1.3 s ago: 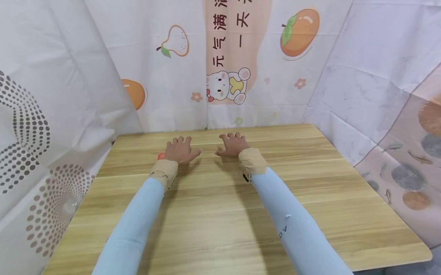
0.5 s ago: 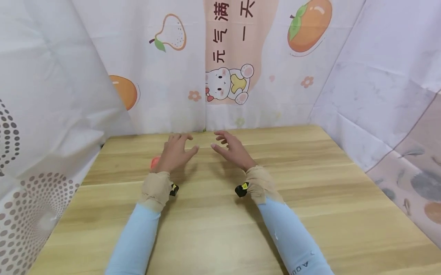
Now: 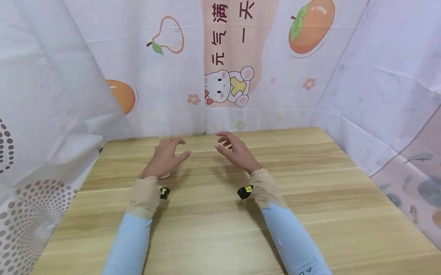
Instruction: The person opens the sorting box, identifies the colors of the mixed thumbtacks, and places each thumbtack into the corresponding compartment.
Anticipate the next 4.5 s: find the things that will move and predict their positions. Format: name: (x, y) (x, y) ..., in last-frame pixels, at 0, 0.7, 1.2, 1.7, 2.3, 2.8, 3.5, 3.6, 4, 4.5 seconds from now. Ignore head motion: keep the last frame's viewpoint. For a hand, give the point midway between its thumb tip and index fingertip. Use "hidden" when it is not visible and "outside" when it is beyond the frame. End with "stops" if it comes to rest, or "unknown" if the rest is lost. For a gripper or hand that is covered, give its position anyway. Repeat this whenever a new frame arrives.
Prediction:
orange compartment box with clear lid: (164, 174) (155, 168) (172, 172) (196, 179) (205, 182) stops
left hand: (190, 149) (161, 169) (176, 173) (199, 182) (209, 186) (205, 189) stops
right hand: (219, 140) (223, 147) (225, 155) (223, 173) (223, 186) (215, 189) stops

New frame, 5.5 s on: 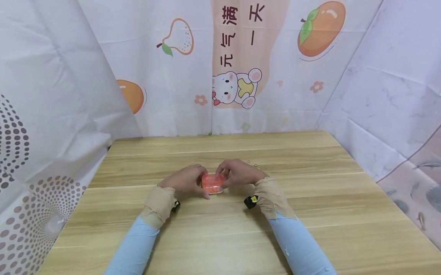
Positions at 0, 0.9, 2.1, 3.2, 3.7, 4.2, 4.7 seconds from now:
right hand: (221, 185) (222, 184) (221, 181) (221, 172) (223, 166) stops

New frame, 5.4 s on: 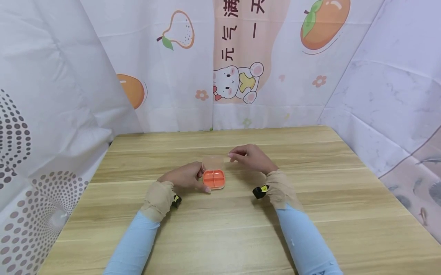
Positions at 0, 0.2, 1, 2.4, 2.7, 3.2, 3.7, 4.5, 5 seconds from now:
yellow thumbtack: hidden hidden hidden (260, 164) (260, 164) (260, 163) (260, 163) (266, 145) (270, 143)
right hand: (233, 157) (240, 154) (248, 156) (262, 161) (263, 162) (264, 163) (265, 165) (271, 147) (277, 144)

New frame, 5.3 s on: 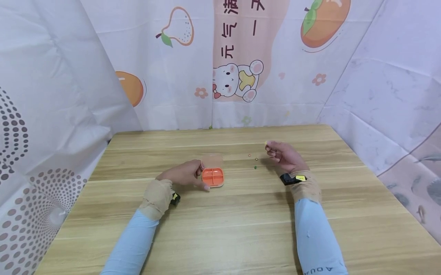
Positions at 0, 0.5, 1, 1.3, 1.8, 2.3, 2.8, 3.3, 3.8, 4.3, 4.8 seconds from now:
yellow thumbtack: (267, 144) (260, 152) (258, 153) (258, 154) (255, 156) (252, 157) (246, 160) (243, 161) (239, 162) (233, 164) (231, 166)
right hand: (272, 145) (265, 153) (263, 154) (262, 154) (260, 155) (256, 157) (251, 159) (248, 160) (244, 162) (238, 163) (235, 165)

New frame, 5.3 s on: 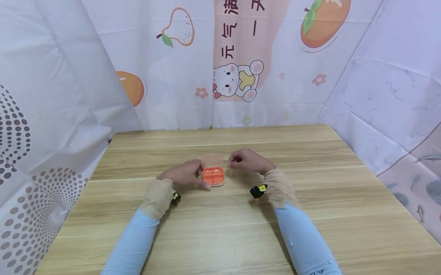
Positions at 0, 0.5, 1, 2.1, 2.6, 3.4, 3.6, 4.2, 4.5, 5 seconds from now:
yellow thumbtack: (229, 167) (225, 170) (221, 172) (212, 177) (210, 180) stops
right hand: (233, 167) (229, 170) (226, 173) (216, 178) (214, 179) (213, 180) (213, 180) (213, 181) (213, 180) (216, 176)

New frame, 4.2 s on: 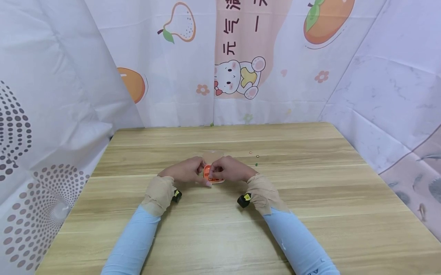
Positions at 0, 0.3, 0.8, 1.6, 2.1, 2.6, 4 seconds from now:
right hand: (214, 178) (214, 177) (217, 174) (226, 168) (234, 162) (243, 158) (262, 154)

